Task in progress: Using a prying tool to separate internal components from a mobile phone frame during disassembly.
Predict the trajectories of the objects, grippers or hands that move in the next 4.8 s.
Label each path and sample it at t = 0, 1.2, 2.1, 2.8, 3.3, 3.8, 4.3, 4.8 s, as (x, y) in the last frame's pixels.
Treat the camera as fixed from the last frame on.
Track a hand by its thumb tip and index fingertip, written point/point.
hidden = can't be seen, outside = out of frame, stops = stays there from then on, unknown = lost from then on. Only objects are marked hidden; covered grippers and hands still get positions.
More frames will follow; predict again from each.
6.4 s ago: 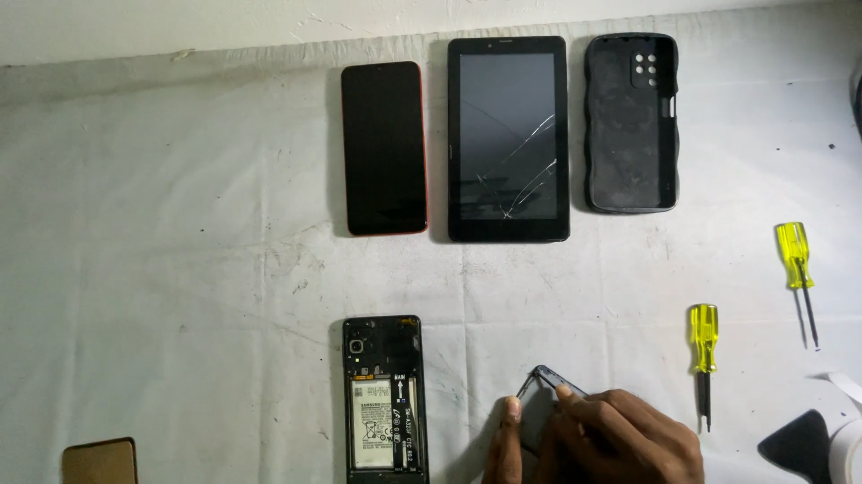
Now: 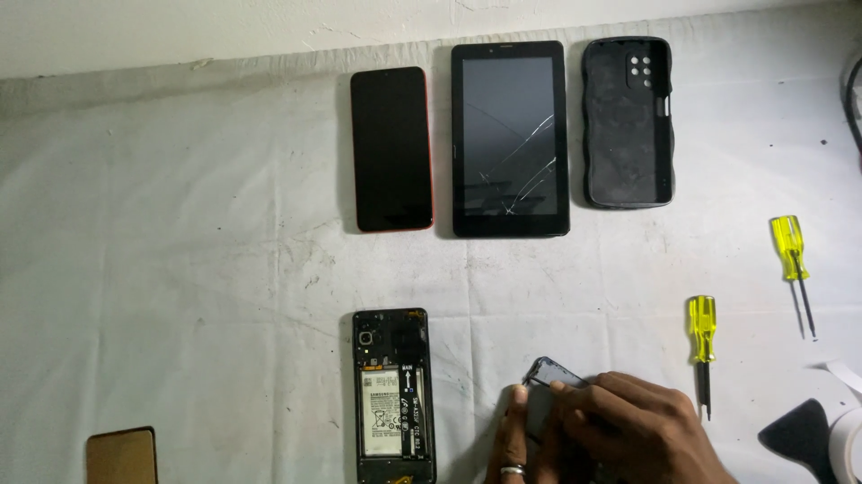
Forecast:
thin black prying tool: (545, 384) (551, 377) (565, 361) (557, 379) (569, 368) (568, 360) (558, 375) (556, 373)
right hand: (564, 416)/(564, 412) (572, 397)/(557, 392) (570, 382)/(566, 376) (569, 397)/(560, 388) (573, 397)/(568, 382) (585, 374)/(571, 371) (569, 389)/(559, 387) (574, 392)/(560, 380)

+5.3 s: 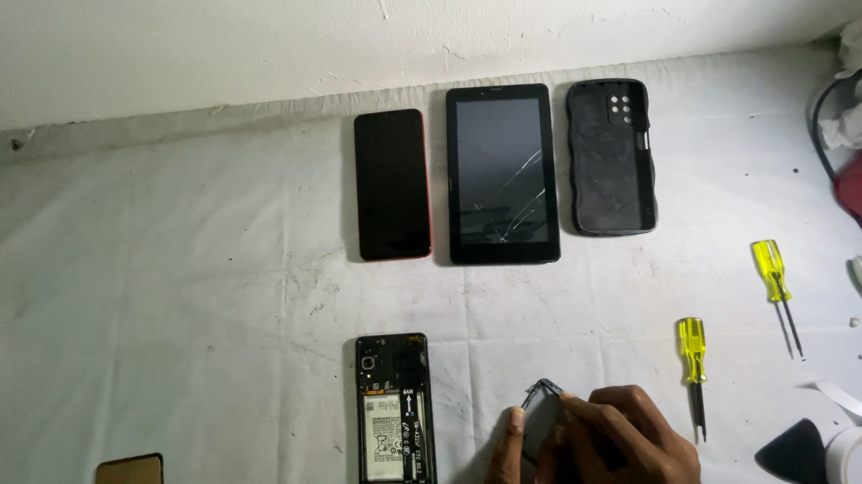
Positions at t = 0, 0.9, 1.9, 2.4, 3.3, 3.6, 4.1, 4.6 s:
left hand: (552, 436)/(517, 421) (572, 433)/(560, 431) (568, 435)/(560, 430) (567, 466)/(567, 430) (556, 463)/(556, 431) (565, 450)/(554, 433) (583, 449)/(568, 436) (553, 429)/(555, 431)
right hand: (565, 413)/(559, 399) (564, 422)/(553, 413) (564, 417)/(557, 412) (571, 421)/(560, 413) (570, 430)/(560, 418) (575, 434)/(562, 419) (574, 426)/(566, 425) (571, 430)/(559, 419)

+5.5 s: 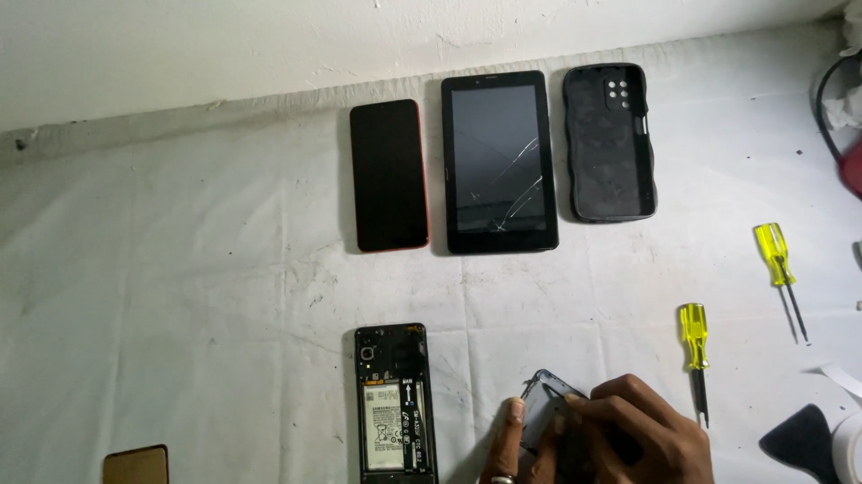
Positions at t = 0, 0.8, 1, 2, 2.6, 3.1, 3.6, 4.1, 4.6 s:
thin black prying tool: (555, 393) (553, 392) (553, 390) (547, 391) (550, 394) (569, 382) stops
left hand: (560, 433)/(557, 422) (570, 459)/(561, 422) (556, 446)/(552, 423) (559, 455)/(553, 423) (556, 472)/(563, 428) (535, 411)/(524, 376) (536, 394)/(532, 397) (535, 390)/(535, 389) (543, 394)/(541, 394)
right hand: (576, 415)/(564, 412) (570, 415)/(562, 414) (571, 417)/(560, 410) (566, 415)/(555, 409) (567, 418)/(555, 407) (586, 409)/(579, 394) stops

